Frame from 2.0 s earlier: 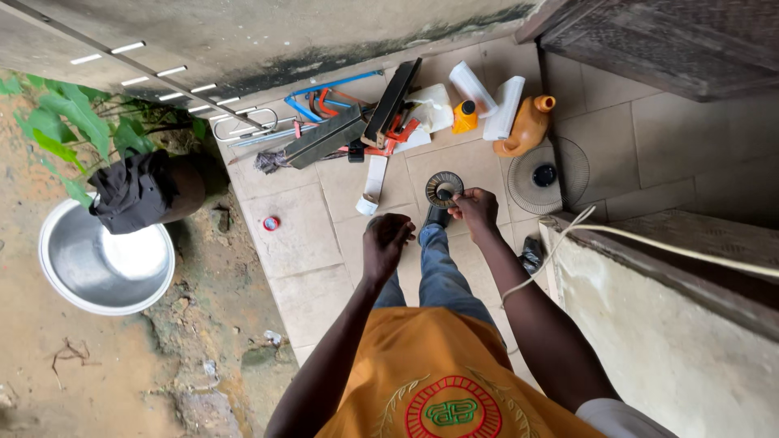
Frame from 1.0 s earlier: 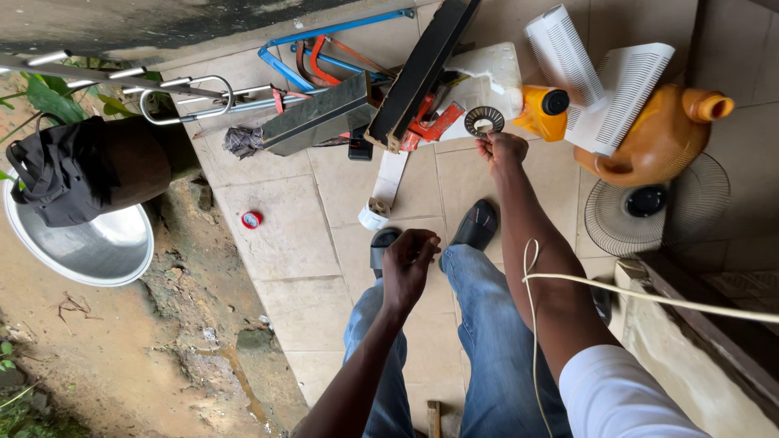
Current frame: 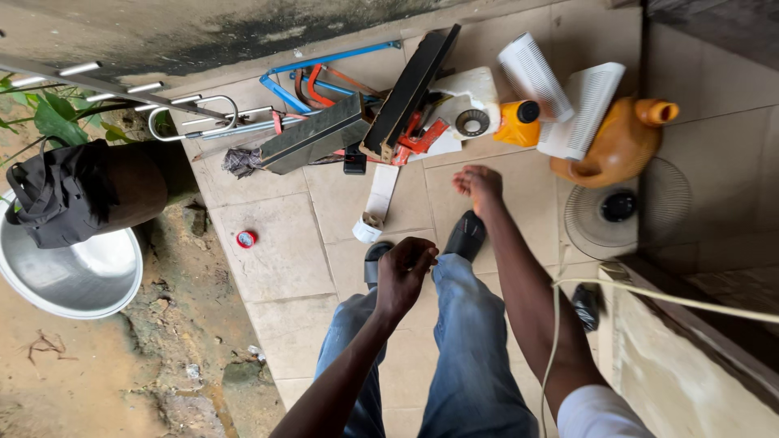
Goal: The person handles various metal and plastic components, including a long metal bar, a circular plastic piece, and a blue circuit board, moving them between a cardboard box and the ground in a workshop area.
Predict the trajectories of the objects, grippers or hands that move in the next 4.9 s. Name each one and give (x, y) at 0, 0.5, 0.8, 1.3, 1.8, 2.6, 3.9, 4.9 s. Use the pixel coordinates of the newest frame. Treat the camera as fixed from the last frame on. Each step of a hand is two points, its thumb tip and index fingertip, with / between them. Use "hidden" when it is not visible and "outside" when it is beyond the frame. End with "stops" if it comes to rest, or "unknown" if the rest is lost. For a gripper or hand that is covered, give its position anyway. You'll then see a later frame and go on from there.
left hand: (433, 250)/(433, 249) (406, 375)/(410, 366) outside outside outside outside outside outside
right hand: (464, 170)/(464, 166) (459, 294)/(455, 288) (420, 427)/(415, 404) outside outside outside outside outside

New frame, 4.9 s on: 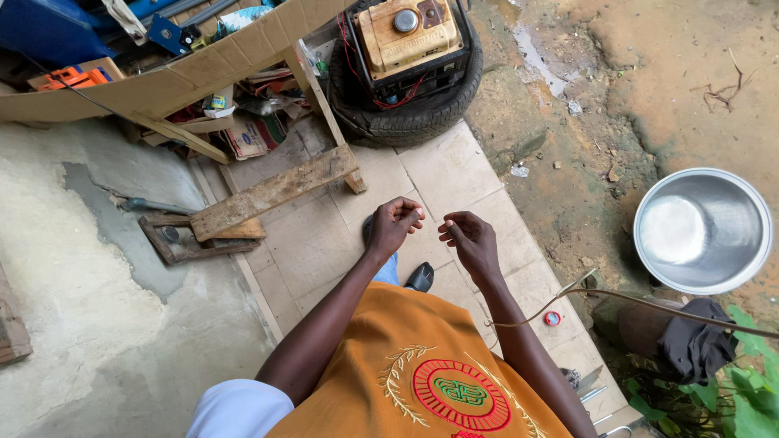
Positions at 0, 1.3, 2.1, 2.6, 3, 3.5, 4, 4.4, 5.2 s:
long grey metal bar: hidden (173, 59) (173, 59) (173, 59) (173, 59) (173, 59) (166, 35) (161, 9) outside
blue and white rag: (247, 18) (247, 18) (247, 18) (247, 18) (247, 18) (256, 25) outside outside outside
left hand: (419, 210)/(421, 210) (278, 86)/(282, 88) outside outside outside outside outside outside outside
right hand: (448, 221)/(444, 219) (303, 81)/(304, 86) outside outside outside (311, 20)/(309, 17) outside outside outside

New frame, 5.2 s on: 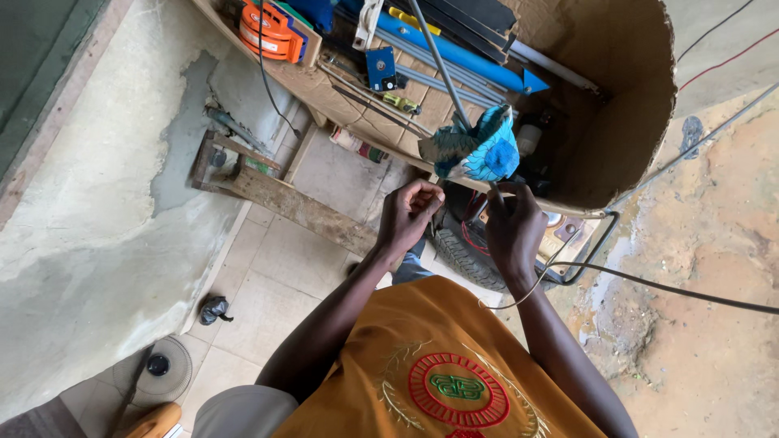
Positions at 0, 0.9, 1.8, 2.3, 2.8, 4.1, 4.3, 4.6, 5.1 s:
long grey metal bar: (443, 73) (301, 149) (323, 206) (320, 213) (257, 250) outside outside outside outside
blue and white rag: (475, 146) (377, 191) (344, 232) (338, 233) (340, 235) (340, 235) (340, 235) (340, 235) hidden
left hand: (443, 196)/(441, 196) (369, 227)/(368, 236) (345, 241)/(319, 233) (358, 246)/(347, 242) (351, 281)/(346, 271) outside outside outside outside
right hand: (492, 192)/(497, 195) (408, 226)/(410, 216) (379, 237)/(380, 231) (384, 248)/(387, 242) (379, 272)/(382, 266) outside outside outside outside

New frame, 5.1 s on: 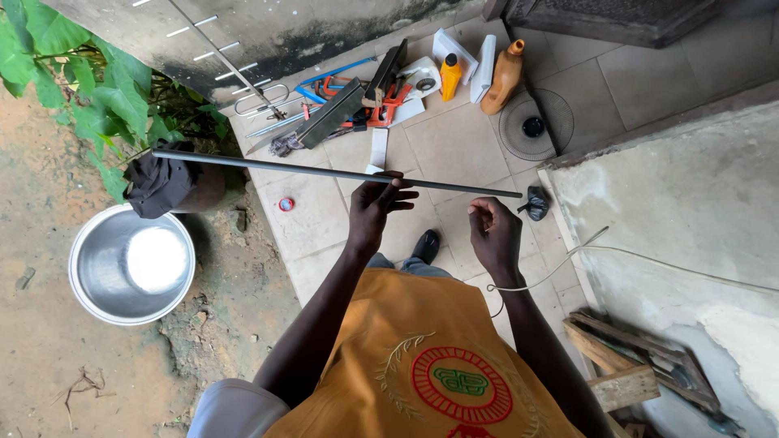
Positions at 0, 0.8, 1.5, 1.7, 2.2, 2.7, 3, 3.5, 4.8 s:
long grey metal bar: (337, 174) (342, 60) (378, 17) (384, 9) outside (364, 1) outside (345, 5) (333, 11)
left hand: (395, 181)/(402, 175) (373, 38)/(382, 52) (361, 4)/(369, 11) outside/(372, 5) outside outside outside outside outside
right hand: (470, 208)/(472, 205) (498, 90)/(501, 77) outside outside outside outside outside outside outside

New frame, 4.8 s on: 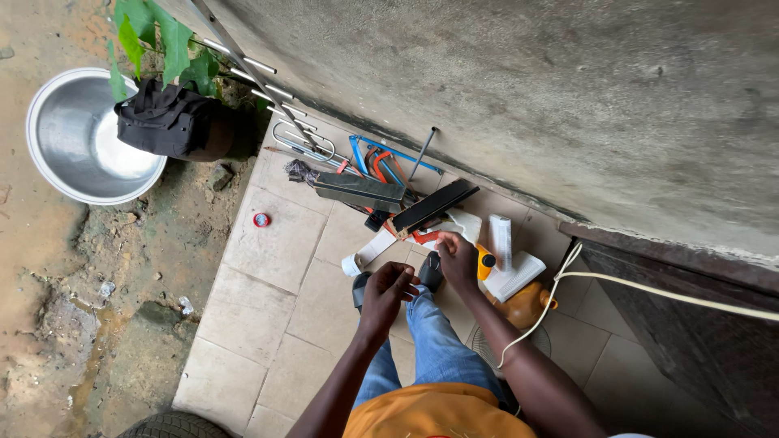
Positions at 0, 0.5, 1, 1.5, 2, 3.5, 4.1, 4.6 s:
left hand: (409, 269)/(413, 272) (421, 291)/(427, 294) (362, 351)/(369, 347) outside outside outside outside outside
right hand: (440, 240)/(439, 234) (449, 265)/(448, 256) (393, 319)/(389, 310) outside/(288, 437) outside outside outside outside

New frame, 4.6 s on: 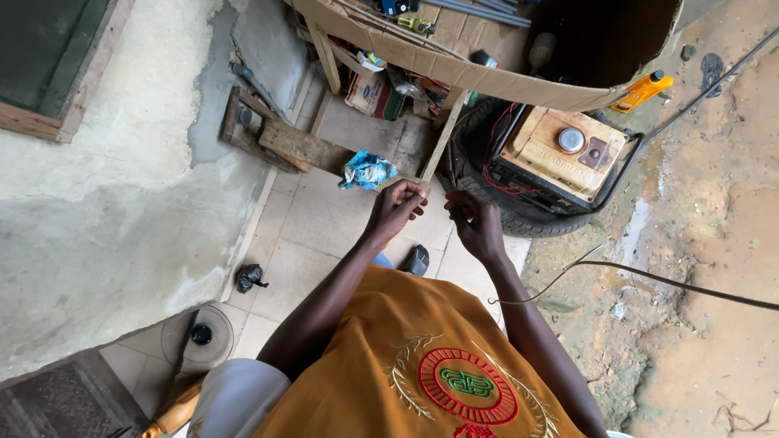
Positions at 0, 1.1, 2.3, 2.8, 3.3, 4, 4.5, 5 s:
blue circuit board (hard drive): (398, 5) (398, 5) (398, 5) (397, 5) outside outside (389, 34) (387, 68)
left hand: (423, 193)/(423, 196) (395, 52)/(398, 57) outside outside outside outside (349, 23)/(351, 27) (347, 66)/(358, 73)
right hand: (455, 206)/(448, 195) (427, 46)/(421, 33) outside outside outside outside outside (398, 32)/(404, 26)

